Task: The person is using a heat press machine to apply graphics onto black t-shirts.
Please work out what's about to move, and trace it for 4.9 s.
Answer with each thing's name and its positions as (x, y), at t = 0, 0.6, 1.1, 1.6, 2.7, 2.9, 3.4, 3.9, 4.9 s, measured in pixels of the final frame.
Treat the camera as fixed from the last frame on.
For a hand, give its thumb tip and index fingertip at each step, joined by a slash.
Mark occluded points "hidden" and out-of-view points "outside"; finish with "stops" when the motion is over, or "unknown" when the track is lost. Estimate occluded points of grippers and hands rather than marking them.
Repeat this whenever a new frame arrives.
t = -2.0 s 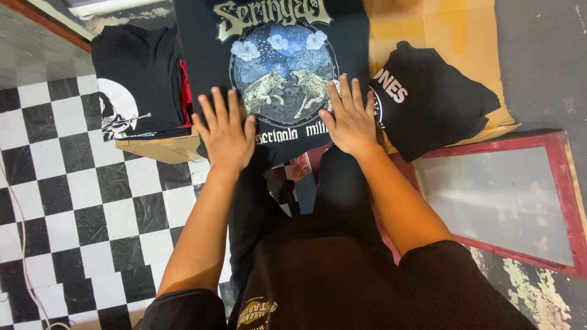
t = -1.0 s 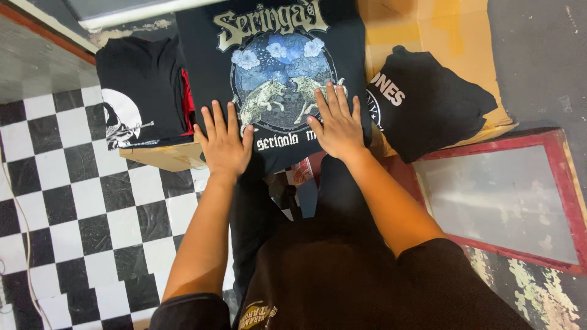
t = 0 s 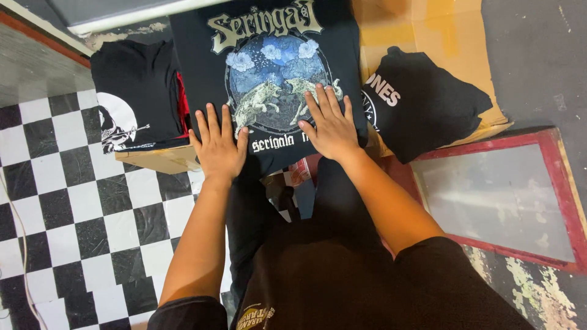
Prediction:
black Seringai wolf t-shirt: (271, 82) (268, 89) (266, 94) (265, 112) (255, 109) (254, 94) (253, 75) (251, 95) (253, 12)
left hand: (245, 129)/(224, 107) (219, 159)/(195, 141) (212, 146)/(202, 148) (214, 177)/(202, 176) (229, 183)/(204, 164) (223, 156)/(200, 139) (223, 143)/(197, 123) (229, 141)/(210, 123) (282, 145)/(270, 111)
right hand: (301, 122)/(308, 93) (333, 125)/(349, 102) (349, 116)/(366, 109) (351, 147)/(367, 139) (349, 157)/(359, 132) (341, 132)/(352, 106) (339, 115)/(350, 88) (328, 131)/(324, 102) (299, 135)/(300, 109)

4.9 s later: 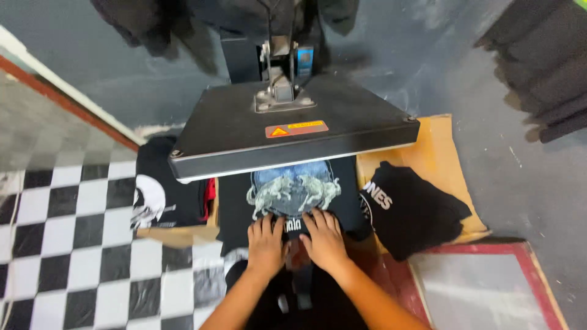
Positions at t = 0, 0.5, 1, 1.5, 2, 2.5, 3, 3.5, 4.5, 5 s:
black heat press lid with handle: (292, 119) (292, 119) (292, 119) (275, 145) (287, 165) (286, 159) (286, 168) stops
left hand: (288, 237)/(281, 210) (278, 223)/(272, 195) (254, 125)/(223, 35) outside (249, 45)/outside (289, 245)/(287, 234) (289, 234)/(289, 231) stops
right hand: (303, 229)/(306, 209) (303, 216)/(300, 190) (296, 123)/(296, 57) (251, 15)/outside (310, 56)/outside (313, 238)/(310, 232) (309, 235)/(306, 231) stops

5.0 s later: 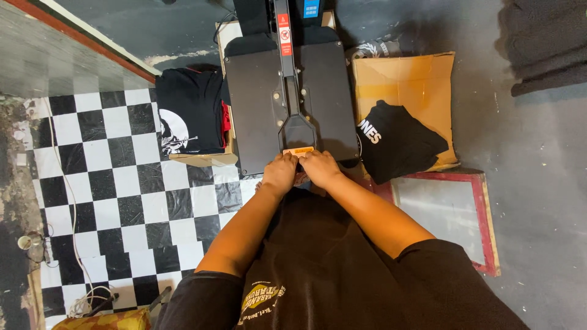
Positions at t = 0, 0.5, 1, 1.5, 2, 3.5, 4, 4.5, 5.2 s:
left hand: (290, 168)/(293, 161) (289, 168)/(292, 162) (290, 169)/(292, 163) (290, 168)/(292, 161) (289, 172)/(291, 165) (256, 47)/(222, 21) (258, 119)/(201, 68) (266, 197)/(248, 179) (267, 185)/(254, 168)
right hand: (307, 166)/(305, 163) (308, 166)/(305, 162) (307, 166)/(305, 164) (307, 166)/(305, 164) (306, 168)/(300, 161) (289, 38)/outside (298, 111)/(321, 62) (316, 183)/(321, 171) (297, 182)/(301, 162)

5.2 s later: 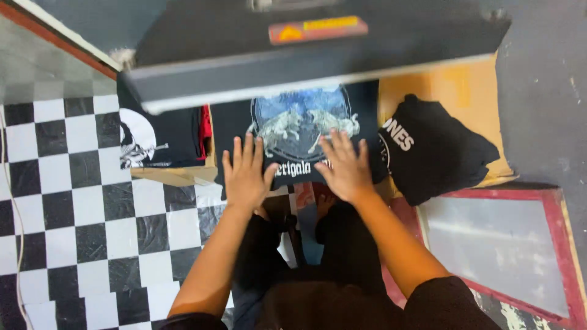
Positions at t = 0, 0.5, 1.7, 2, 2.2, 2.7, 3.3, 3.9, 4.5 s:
black Seringai wolf t-shirt: (298, 124) (303, 142) (299, 199) (297, 191) (296, 189) (296, 185) (301, 180) (297, 140) (296, 130)
left hand: (275, 164)/(257, 139) (229, 170)/(218, 163) (294, 200)/(290, 176) (257, 211)/(245, 187) (265, 201)/(249, 177) (250, 195)/(234, 173) (241, 237)/(222, 220) (234, 184)/(214, 168) (236, 179)/(215, 161)
right hand: (317, 161)/(323, 134) (364, 153)/(376, 149) (301, 203)/(305, 176) (341, 198)/(350, 174) (328, 188)/(339, 165) (339, 181)/(353, 158) (364, 222)/(374, 207) (358, 171)/(369, 154) (359, 160)/(368, 144)

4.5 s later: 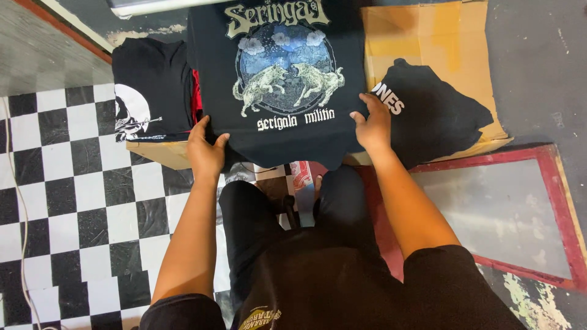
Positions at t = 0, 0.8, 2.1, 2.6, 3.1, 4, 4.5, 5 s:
black Seringai wolf t-shirt: (283, 72) (277, 71) (281, 68) (270, 31) outside stops
left hand: (228, 136)/(205, 117) (242, 144)/(229, 122) (232, 134)/(218, 119) (278, 135)/(266, 110) (280, 123)/(268, 103) outside unknown
right hand: (353, 114)/(361, 95) (342, 127)/(352, 103) (350, 113)/(356, 96) (307, 129)/(312, 106) (315, 127)/(318, 105) outside unknown

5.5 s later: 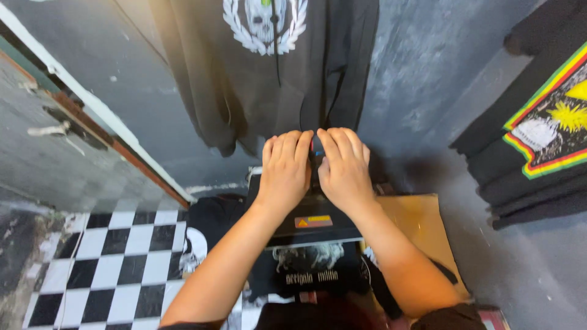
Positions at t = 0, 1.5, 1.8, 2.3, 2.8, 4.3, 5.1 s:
black heat press lid with handle: (310, 204) (303, 217) (304, 218) (304, 219) (304, 220) (303, 221) (305, 213)
left hand: (305, 158)/(308, 128) (303, 272)/(303, 269) (302, 272)/(304, 269) (302, 273)/(304, 269) (302, 274)/(303, 269) (302, 276)/(304, 270) (316, 272)/(314, 253)
right hand: (325, 161)/(321, 131) (317, 272)/(314, 267) (319, 273)/(314, 266) (320, 273)/(315, 268) (317, 274)/(316, 270) (317, 279)/(314, 273) (332, 273)/(331, 256)

